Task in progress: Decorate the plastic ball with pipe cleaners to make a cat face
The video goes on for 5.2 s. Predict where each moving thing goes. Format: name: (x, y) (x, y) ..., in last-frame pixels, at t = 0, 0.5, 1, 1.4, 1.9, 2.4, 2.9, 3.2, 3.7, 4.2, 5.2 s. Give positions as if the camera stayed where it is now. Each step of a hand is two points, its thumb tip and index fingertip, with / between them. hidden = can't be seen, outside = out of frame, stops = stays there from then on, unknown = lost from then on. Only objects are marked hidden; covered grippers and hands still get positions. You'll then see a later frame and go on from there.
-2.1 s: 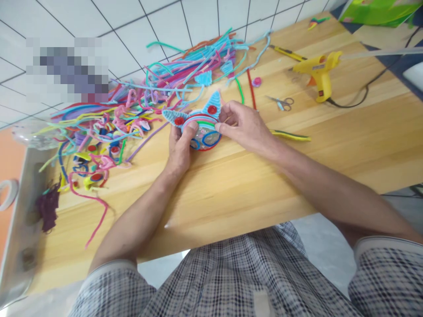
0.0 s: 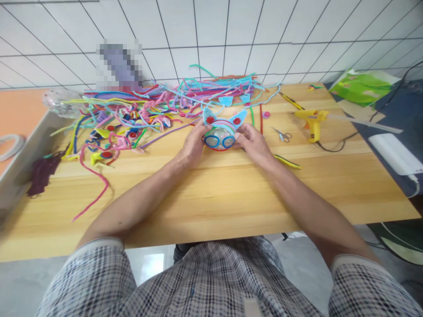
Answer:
left hand: (212, 124)/(214, 124) (211, 109)/(217, 123) (216, 127)/(215, 121) (219, 128)/(218, 118) (218, 128)/(218, 118) (218, 127)/(220, 119) (219, 128)/(220, 120) (220, 127)/(219, 119) (218, 130)/(222, 117) (218, 134)/(225, 120) (219, 134)/(223, 121)
right hand: (229, 135)/(233, 133) (229, 134)/(234, 135) (230, 134)/(236, 134) (232, 133)/(237, 133) (233, 133)/(239, 130) (239, 134)/(236, 131) (241, 138)/(228, 127) (243, 140)/(229, 126) (236, 142)/(224, 128) (235, 142)/(227, 127) (228, 142)/(226, 125)

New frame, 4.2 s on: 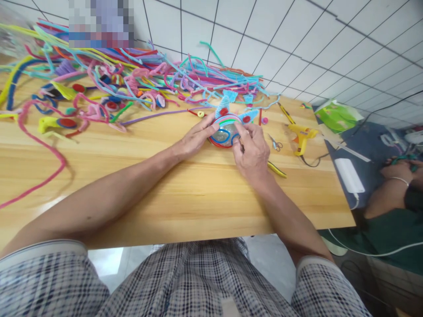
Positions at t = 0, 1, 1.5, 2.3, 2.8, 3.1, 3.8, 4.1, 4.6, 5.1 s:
left hand: (224, 128)/(230, 115) (223, 129)/(226, 115) (221, 130)/(227, 115) (221, 130)/(226, 116) (222, 129)/(227, 114) (222, 129)/(227, 114) (223, 127)/(226, 114) (223, 125)/(225, 114) (221, 121)/(223, 109) (215, 109)/(228, 121)
right hand: (234, 140)/(229, 123) (227, 139)/(228, 121) (224, 141)/(229, 120) (223, 142)/(228, 120) (217, 146)/(223, 119) (217, 147)/(221, 120) (217, 147)/(219, 120) (218, 147)/(218, 121) (231, 134)/(235, 110) (246, 138)/(248, 113)

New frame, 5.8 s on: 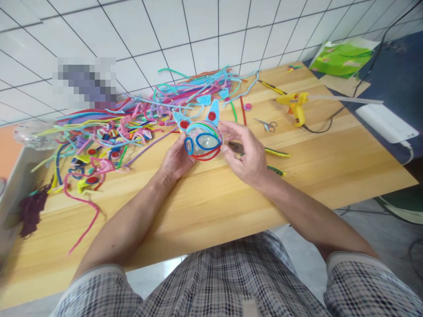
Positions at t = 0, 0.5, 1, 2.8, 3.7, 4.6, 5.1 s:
left hand: (185, 128)/(199, 128) (195, 140)/(199, 128) (199, 141)/(200, 128) (202, 142)/(201, 128) unknown
right hand: (219, 148)/(215, 122) (211, 152)/(206, 132) (208, 157)/(207, 132) (209, 156)/(206, 132) (210, 157)/(210, 130) (210, 158)/(203, 136) (211, 156)/(215, 125)

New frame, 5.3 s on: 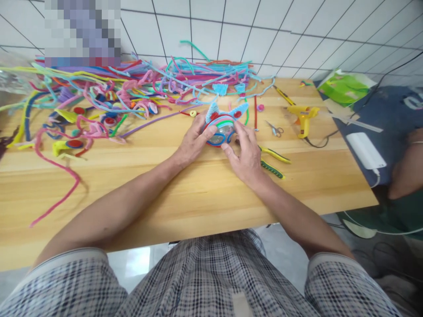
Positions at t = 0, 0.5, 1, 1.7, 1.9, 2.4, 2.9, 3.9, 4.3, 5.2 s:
left hand: (214, 129)/(218, 113) (218, 132)/(222, 114) (222, 140)/(224, 118) (214, 137)/(215, 117) (211, 135)/(211, 116) (209, 130)/(210, 116) (207, 129)/(210, 115) (209, 133)/(211, 113) (210, 133)/(212, 113) unknown
right hand: (222, 145)/(228, 120) (220, 150)/(230, 121) (219, 157)/(223, 130) (217, 150)/(224, 121) (217, 148)/(222, 122) (218, 146)/(233, 116) (218, 147)/(230, 119) (218, 149)/(211, 126) (215, 150)/(207, 127) (216, 150)/(212, 126)

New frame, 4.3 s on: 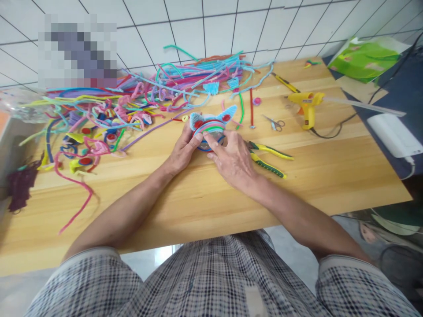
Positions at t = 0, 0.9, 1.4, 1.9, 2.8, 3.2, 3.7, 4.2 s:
clear plastic ball with pipe cleaner cat face: (210, 136) (210, 137) (208, 134) (207, 131) (203, 128) (204, 128) (196, 122) (196, 122)
right hand: (211, 153)/(198, 131) (212, 153)/(203, 130) (212, 149)/(220, 115) (220, 143)/(224, 122) (223, 135)/(229, 132) (222, 136)/(228, 139) (217, 144)/(223, 154) (213, 147)/(220, 156)

